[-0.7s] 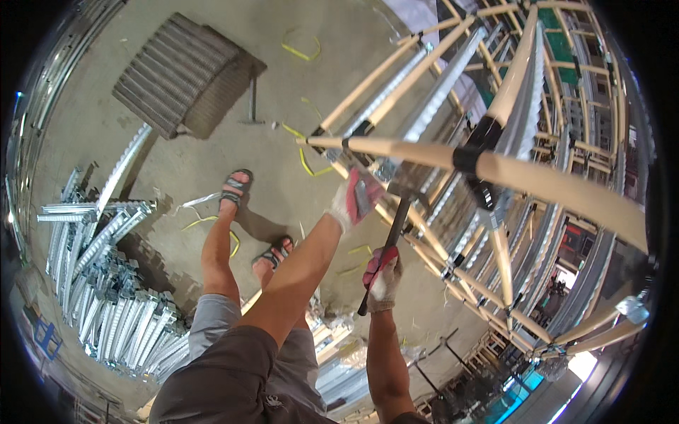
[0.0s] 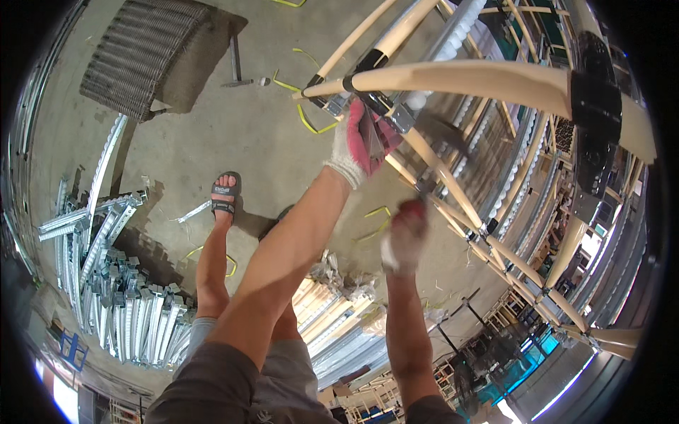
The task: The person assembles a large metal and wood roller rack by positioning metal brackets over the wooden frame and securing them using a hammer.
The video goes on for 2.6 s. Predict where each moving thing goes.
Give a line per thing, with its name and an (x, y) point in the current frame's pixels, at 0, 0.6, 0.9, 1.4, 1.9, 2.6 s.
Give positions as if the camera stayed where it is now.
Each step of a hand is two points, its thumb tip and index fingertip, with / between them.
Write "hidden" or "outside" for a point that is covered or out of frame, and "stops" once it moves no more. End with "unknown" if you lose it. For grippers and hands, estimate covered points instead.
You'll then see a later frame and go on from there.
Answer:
claw hammer with dark handle: (433, 170) (461, 175) (427, 158) (373, 195) (354, 136) (363, 137)
small flat metal bar: (370, 138) (367, 134) (362, 137) (286, 186) (265, 188) (243, 233)
left hand: (353, 99)/(379, 109) (354, 97)/(379, 104) (343, 102)/(367, 107) (292, 170)/(296, 172) (265, 181)/(271, 180) (246, 224)/(252, 224)
right hand: (423, 214)/(416, 206) (420, 205)/(411, 200) (409, 203)/(398, 202) (367, 217)/(356, 221) (351, 158)/(347, 157) (337, 154)/(338, 156)

